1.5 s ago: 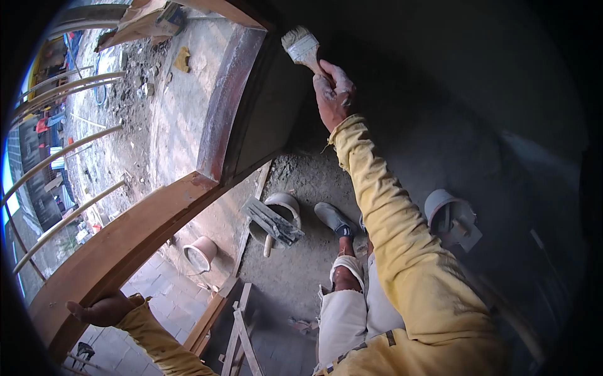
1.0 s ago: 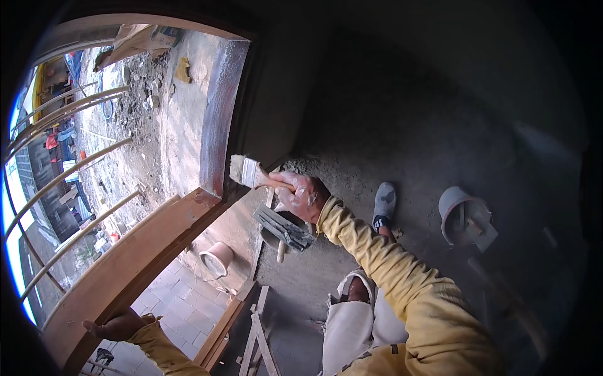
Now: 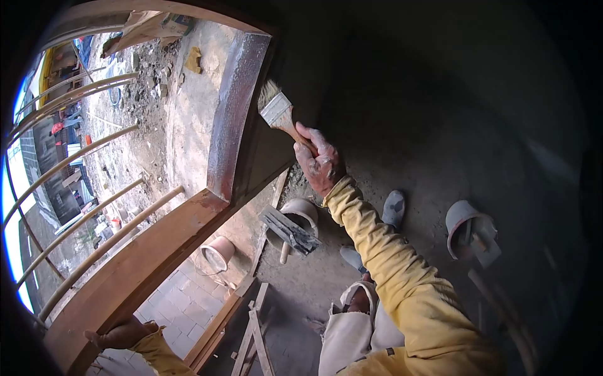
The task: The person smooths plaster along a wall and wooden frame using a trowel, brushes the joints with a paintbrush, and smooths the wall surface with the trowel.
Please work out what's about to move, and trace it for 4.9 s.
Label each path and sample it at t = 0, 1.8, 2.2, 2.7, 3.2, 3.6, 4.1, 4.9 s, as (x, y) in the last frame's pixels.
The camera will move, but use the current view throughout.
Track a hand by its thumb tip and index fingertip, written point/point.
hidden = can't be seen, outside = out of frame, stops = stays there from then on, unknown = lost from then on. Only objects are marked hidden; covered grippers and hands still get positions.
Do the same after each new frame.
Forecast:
wooden-handled paintbrush: (280, 113) hidden (444, 273) hidden hidden (378, 108) outside outside

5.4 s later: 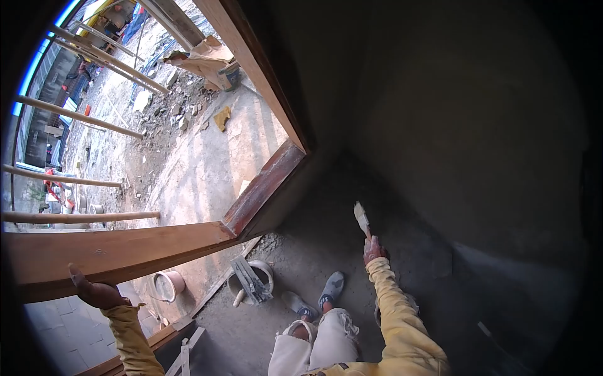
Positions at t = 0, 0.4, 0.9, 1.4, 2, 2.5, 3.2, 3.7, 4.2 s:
wooden-handled paintbrush: (363, 220) (333, 108) (301, 65) (333, 155) (319, 134) (332, 157) (321, 135) (323, 144) (326, 146)
left hand: (80, 275)/(71, 261) (79, 270)/(76, 256) (79, 267)/(80, 255) (81, 272)/(76, 259) (82, 270)/(68, 265) (74, 274)/(65, 265) (77, 276)/(63, 270) stops
right hand: (368, 242)/(371, 242) (350, 157)/(352, 147) (324, 109)/(333, 99) (344, 186)/(350, 183) (329, 158)/(335, 153) (340, 181)/(346, 177) (332, 157)/(338, 153) (334, 164)/(340, 162) (337, 168)/(343, 166)

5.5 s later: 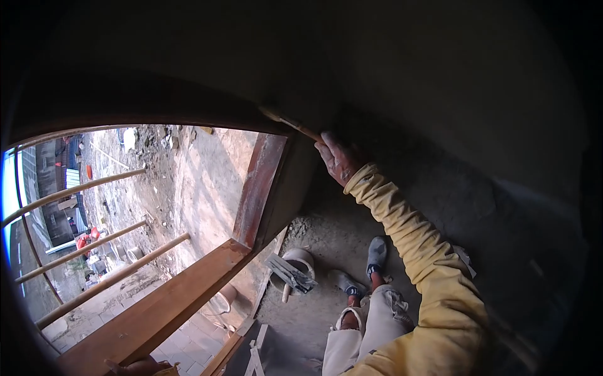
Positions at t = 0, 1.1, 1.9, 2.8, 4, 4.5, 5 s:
wooden-handled paintbrush: (287, 122) (306, 134) (203, 126) hidden hidden hidden hidden
left hand: (111, 358)/(103, 352) (109, 362)/(103, 349) (114, 354)/(115, 341) (113, 355)/(112, 342) unknown
right hand: (319, 148)/(321, 140) (314, 150)/(323, 150) (228, 161)/(258, 150) unknown

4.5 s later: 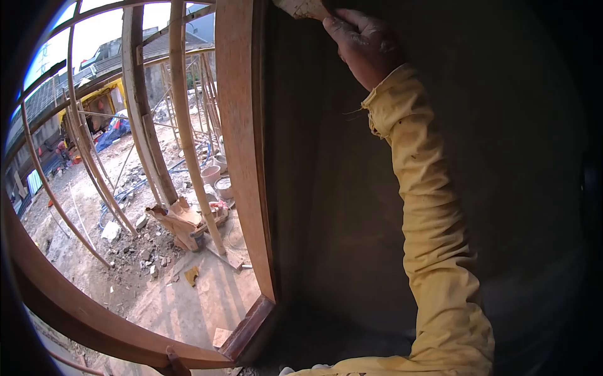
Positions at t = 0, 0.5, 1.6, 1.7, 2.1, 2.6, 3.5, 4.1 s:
wooden-handled paintbrush: (305, 8) (284, 142) (396, 330) (392, 360) outside outside outside (295, 329)
left hand: (167, 349)/(142, 345) (166, 349)/(143, 345) (159, 344)/(138, 339) (155, 342)/(141, 335) (141, 338)/(134, 329) (135, 342)/(136, 329) (149, 343)/(149, 335) (143, 342)/(131, 332)
right hand: (331, 21)/(330, 19) (311, 167)/(311, 158) (394, 347)/(397, 340) (381, 364)/(383, 360) outside outside outside (296, 340)/(298, 337)

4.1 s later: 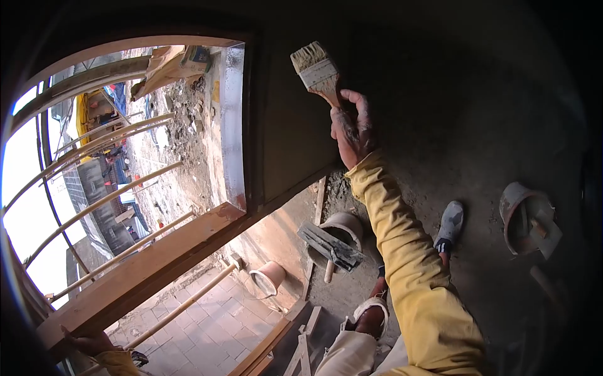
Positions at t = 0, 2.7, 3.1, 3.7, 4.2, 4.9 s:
long rectangular plastering trowel: (331, 246) (331, 246) (331, 246) (356, 267) (378, 256) (377, 245)
left hand: (75, 321)/(63, 323) (50, 303)/(53, 296) (142, 329)/(122, 305) (308, 272)/(305, 270) (308, 266)/(314, 263) (310, 268)/(312, 265)
right hand: (337, 111)/(341, 96) (543, 235)/(547, 225) (350, 269)/(353, 256) (350, 280)/(355, 282) (367, 283)/(377, 277) (373, 271)/(376, 266)

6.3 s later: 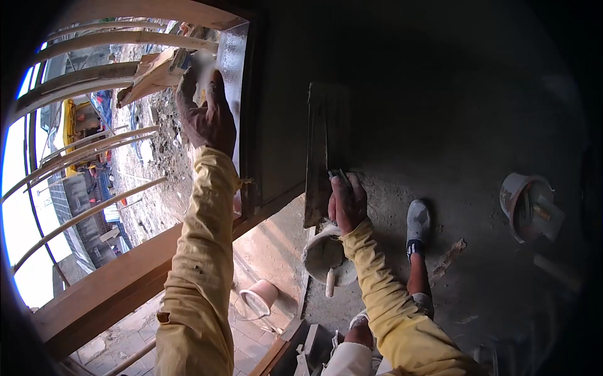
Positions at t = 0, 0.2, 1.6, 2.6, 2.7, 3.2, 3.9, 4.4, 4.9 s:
long rectangular plastering trowel: (326, 155) (310, 147) (305, 152) (280, 134) (277, 135) (294, 140) (296, 134) (282, 114) (280, 110)
left hand: (214, 76)/(197, 70) (226, 53)/(209, 51) (228, 50)/(225, 47) (232, 51)/(226, 44) (231, 51)/(226, 45) (237, 57)/(227, 42) (228, 49)/(227, 44) stops
right hand: (335, 178)/(334, 181) (317, 157)/(316, 160) (307, 163)/(310, 161) (295, 135)/(294, 143) (291, 138)/(290, 144) (306, 139)/(307, 144) (304, 140)/(301, 135) (298, 106)/(295, 111) (301, 126)/(307, 118)

